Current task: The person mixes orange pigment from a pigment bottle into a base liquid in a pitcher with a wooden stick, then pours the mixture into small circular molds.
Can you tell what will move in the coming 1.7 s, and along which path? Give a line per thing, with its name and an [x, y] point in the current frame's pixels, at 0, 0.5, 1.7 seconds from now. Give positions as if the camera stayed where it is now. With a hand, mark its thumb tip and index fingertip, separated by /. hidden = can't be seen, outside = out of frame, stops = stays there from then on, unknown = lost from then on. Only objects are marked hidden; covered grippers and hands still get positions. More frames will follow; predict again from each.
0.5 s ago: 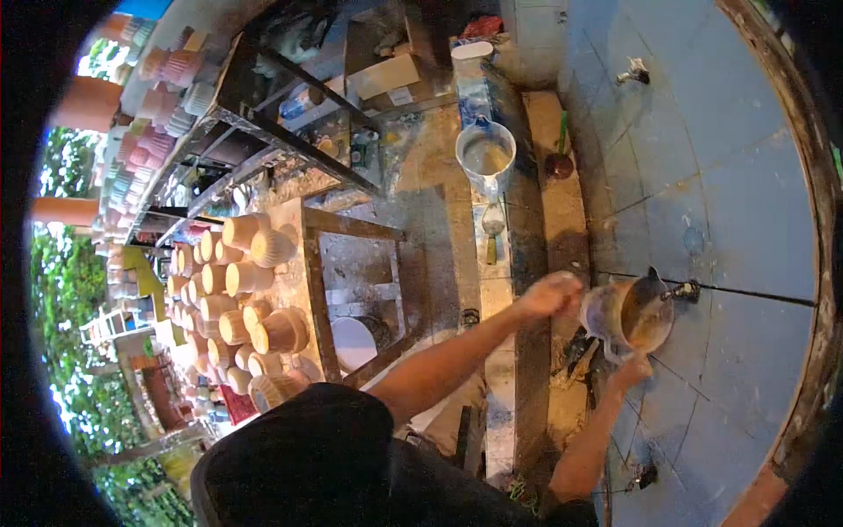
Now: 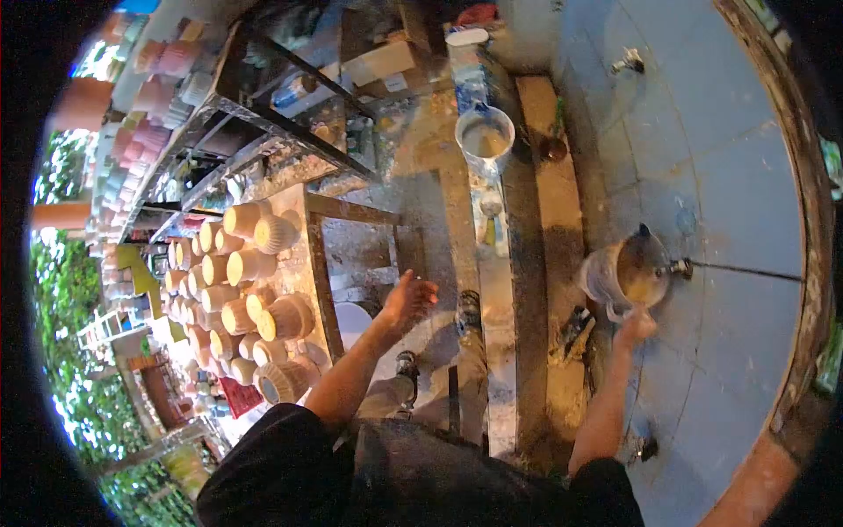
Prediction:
plastic pitcher with orange residue: [626, 274] [633, 280] [639, 285]
left hand: [408, 270]/[434, 290] [377, 291]/[403, 309] [493, 158]/[493, 165]
right hand: [640, 303]/[631, 321] [638, 307]/[632, 324] [648, 323]/[644, 326]

